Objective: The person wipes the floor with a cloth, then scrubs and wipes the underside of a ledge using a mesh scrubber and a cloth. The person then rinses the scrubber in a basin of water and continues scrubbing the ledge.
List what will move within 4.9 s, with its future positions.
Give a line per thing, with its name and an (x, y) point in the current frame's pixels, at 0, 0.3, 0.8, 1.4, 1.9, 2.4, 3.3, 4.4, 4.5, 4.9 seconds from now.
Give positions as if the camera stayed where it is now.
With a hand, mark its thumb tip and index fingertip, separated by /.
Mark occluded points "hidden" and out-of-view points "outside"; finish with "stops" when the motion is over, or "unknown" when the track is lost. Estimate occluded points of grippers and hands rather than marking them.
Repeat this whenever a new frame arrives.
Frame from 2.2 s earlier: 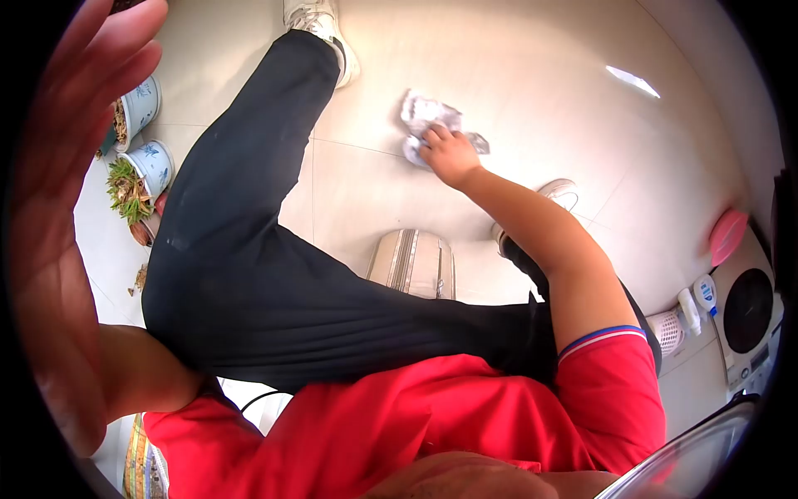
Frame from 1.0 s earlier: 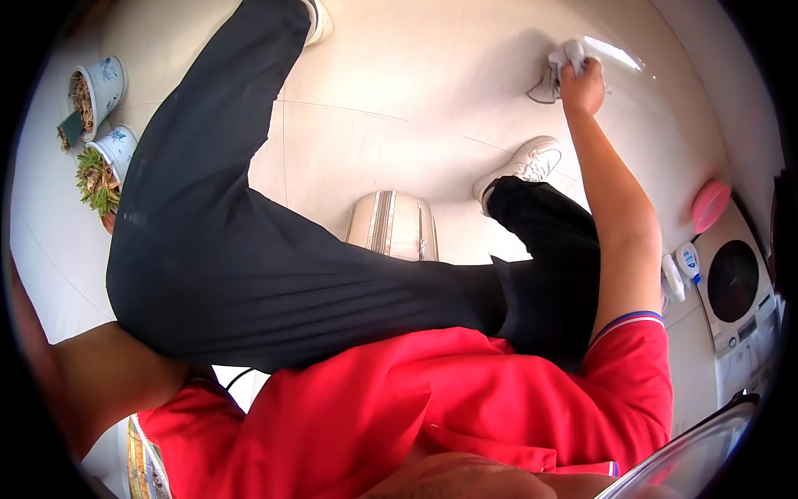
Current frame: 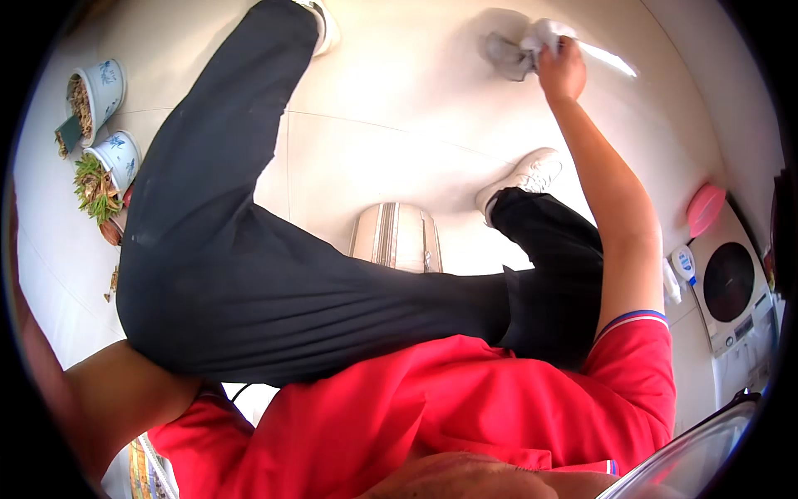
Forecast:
white cloth: (545, 36) (425, 196) (430, 92) (410, 180) (396, 156) (412, 119) (366, 190) (408, 153) (418, 183) (598, 74)
grey mesh scrubber: (506, 55) (457, 231) (421, 124) (409, 198) (527, 93) (527, 93) (399, 152) (430, 121) (447, 152) (584, 102)
right hand: (536, 53)/(548, 45) (434, 204)/(427, 198) (436, 114)/(435, 96) (428, 183)/(430, 183) (417, 170)/(407, 164) (430, 138)/(430, 128) (384, 188)/(378, 183) (437, 155)/(434, 148) (441, 185)/(439, 182) (595, 92)/(598, 92)

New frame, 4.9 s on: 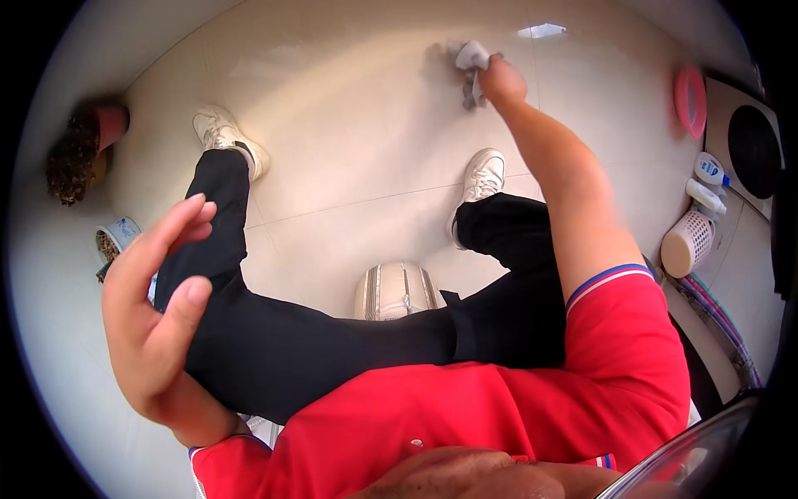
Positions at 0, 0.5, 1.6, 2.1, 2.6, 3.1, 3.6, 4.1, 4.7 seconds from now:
white cloth: (471, 56) (443, 75) hidden (492, 25) (254, 25) outside outside outside outside
grey mesh scrubber: (471, 90) (485, 118) hidden (498, 41) (459, 5) outside outside outside outside
left hand: (210, 282)/(196, 201) (462, 78)/(449, 15) (255, 86)/(236, 93) (486, 22)/(476, 11) (256, 32)/(248, 38) outside outside outside outside
right hand: (478, 73)/(485, 71) (481, 87)/(473, 60) (548, 172)/(546, 166) (539, 166)/(535, 161) (549, 168)/(543, 165) (542, 170)/(534, 169) (547, 188)/(540, 186) (536, 185)/(529, 184) (549, 157)/(541, 154)

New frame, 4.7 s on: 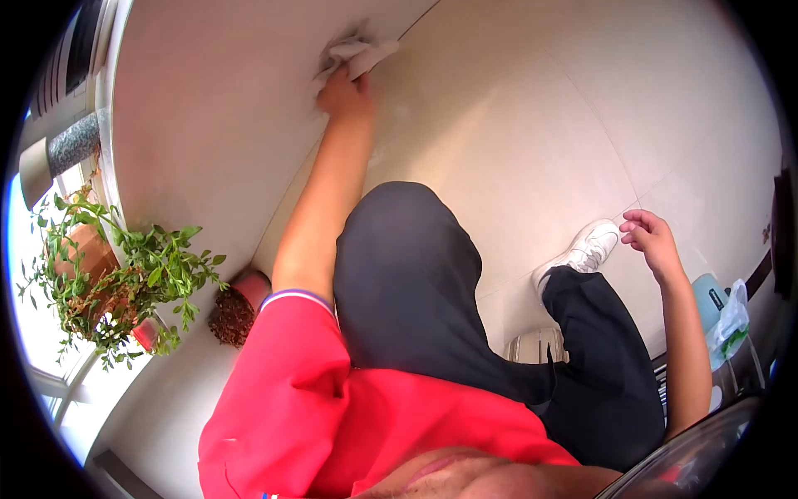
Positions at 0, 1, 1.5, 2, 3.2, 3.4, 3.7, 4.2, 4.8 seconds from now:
white cloth: (362, 56) (387, 51) (387, 55) (383, 62) (380, 46) (385, 65) stops
grey mesh scrubber: (342, 47) (389, 30) (382, 38) (377, 45) (384, 44) (386, 44) hidden hidden hidden
left hand: (340, 61)/(338, 61) (380, 46)/(376, 54) (376, 56)/(379, 65) (369, 69)/(370, 73) (360, 50)/(368, 59) (366, 60)/(371, 69) (364, 60)/(370, 69) stops
right hand: (631, 224)/(625, 216) (647, 210)/(632, 219) (641, 199)/(625, 211) (629, 199)/(617, 207) (628, 214)/(618, 217) (624, 210)/(614, 214) (620, 207)/(610, 212) (619, 215)/(610, 218) (612, 214)/(603, 217)

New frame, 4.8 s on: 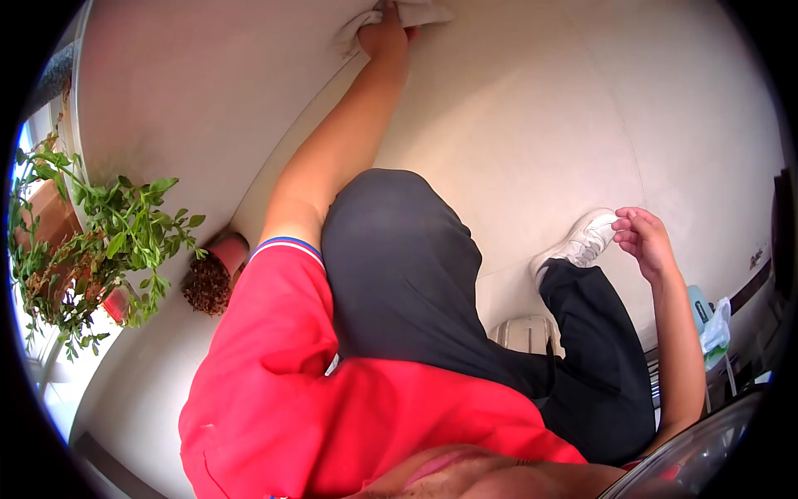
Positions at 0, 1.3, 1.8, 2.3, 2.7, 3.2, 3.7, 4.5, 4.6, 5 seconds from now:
white cloth: (411, 14) (419, 18) (411, 10) (392, 26) (255, 128) outside outside hidden hidden outside
grey mesh scrubber: hidden hidden hidden outside (284, 97) outside outside hidden hidden hidden
left hand: (392, 8)/(389, 16) (395, 9)/(389, 18) (394, 2)/(390, 11) (370, 21)/(364, 27) (261, 115)/(263, 118) outside outside unknown
right hand: (630, 213)/(619, 214) (628, 210)/(617, 214) (632, 219)/(621, 221) (636, 201)/(626, 200) (619, 154)/(609, 157) (554, 9)/outside (601, 23)/(586, 13) (611, 23)/(595, 23) (608, 15)/(590, 15) (580, 53)/(536, 53)

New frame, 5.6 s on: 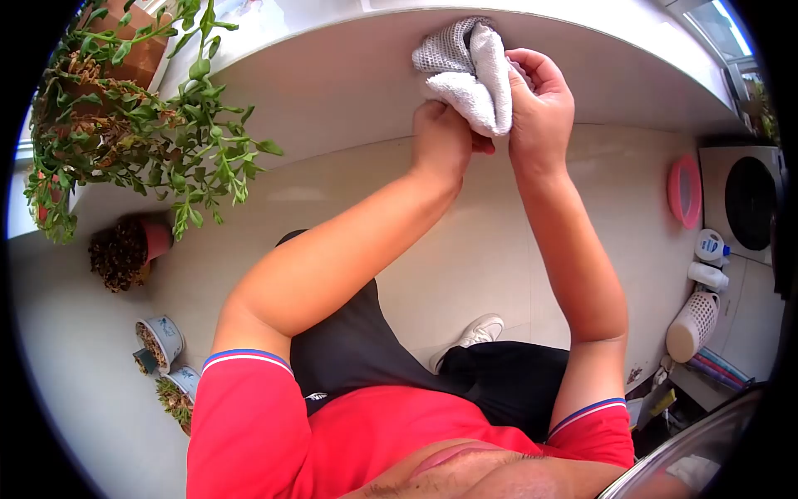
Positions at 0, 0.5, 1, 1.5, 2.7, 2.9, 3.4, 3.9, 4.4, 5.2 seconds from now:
white cloth: (476, 87) (410, 51) (402, 47) (411, 59) (373, 65) (356, 70) (339, 74) (401, 68) (462, 65) (375, 91)
grey mesh scrubber: (446, 47) (404, 25) (399, 20) (412, 29) (370, 32) (356, 36) (334, 40) (404, 33) (470, 33) (367, 60)
left hand: (472, 93)/(488, 98) (398, 60)/(430, 60) (416, 79)/(422, 87) (399, 76)/(408, 89) (387, 73)/(394, 89) (389, 68)/(388, 74) (397, 59)/(390, 62) (392, 70)/(400, 86) (391, 82)/(401, 93) (400, 65)/(397, 74)
right hand: (505, 59)/(502, 55) (430, 22)/(451, 26) (418, 8)/(447, 33) (419, 24)/(438, 46) (388, 19)/(419, 53) (379, 21)/(408, 57) (369, 23)/(394, 55) (412, 16)/(438, 58) (476, 23)/(480, 54) (389, 47)/(414, 66)

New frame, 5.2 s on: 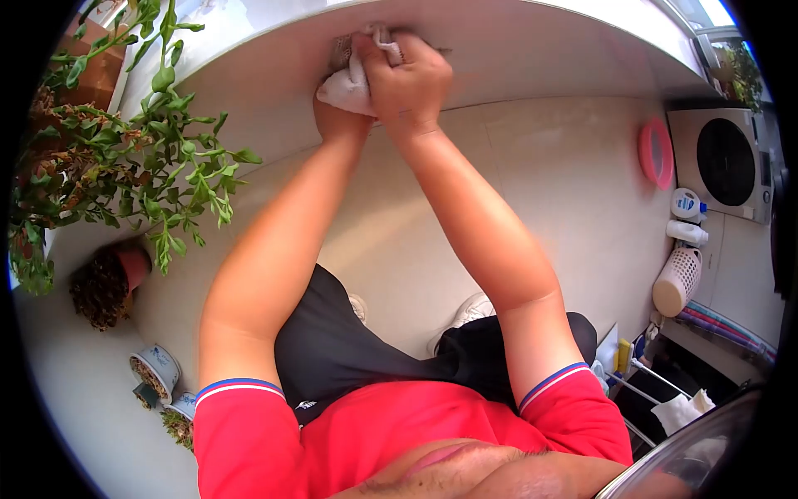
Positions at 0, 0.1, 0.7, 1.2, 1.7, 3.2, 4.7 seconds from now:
white cloth: (352, 85) (353, 73) (372, 81) (358, 67) (369, 80) (356, 67) (387, 52)
grey mesh scrubber: (342, 52) (349, 30) (376, 44) (360, 29) (381, 42) (374, 22) hidden
left hand: (373, 55)/(369, 64) (372, 67)/(362, 57) (374, 74)/(367, 75) (371, 70)/(368, 58) (366, 64)/(364, 50) (384, 78)/(374, 50) (374, 79)/(376, 90)
right hand: (364, 38)/(391, 56) (367, 22)/(394, 49) (399, 18)/(397, 45) (387, 22)/(394, 47) (400, 22)/(397, 44) (394, 24)/(393, 41) (436, 12)/(430, 24)

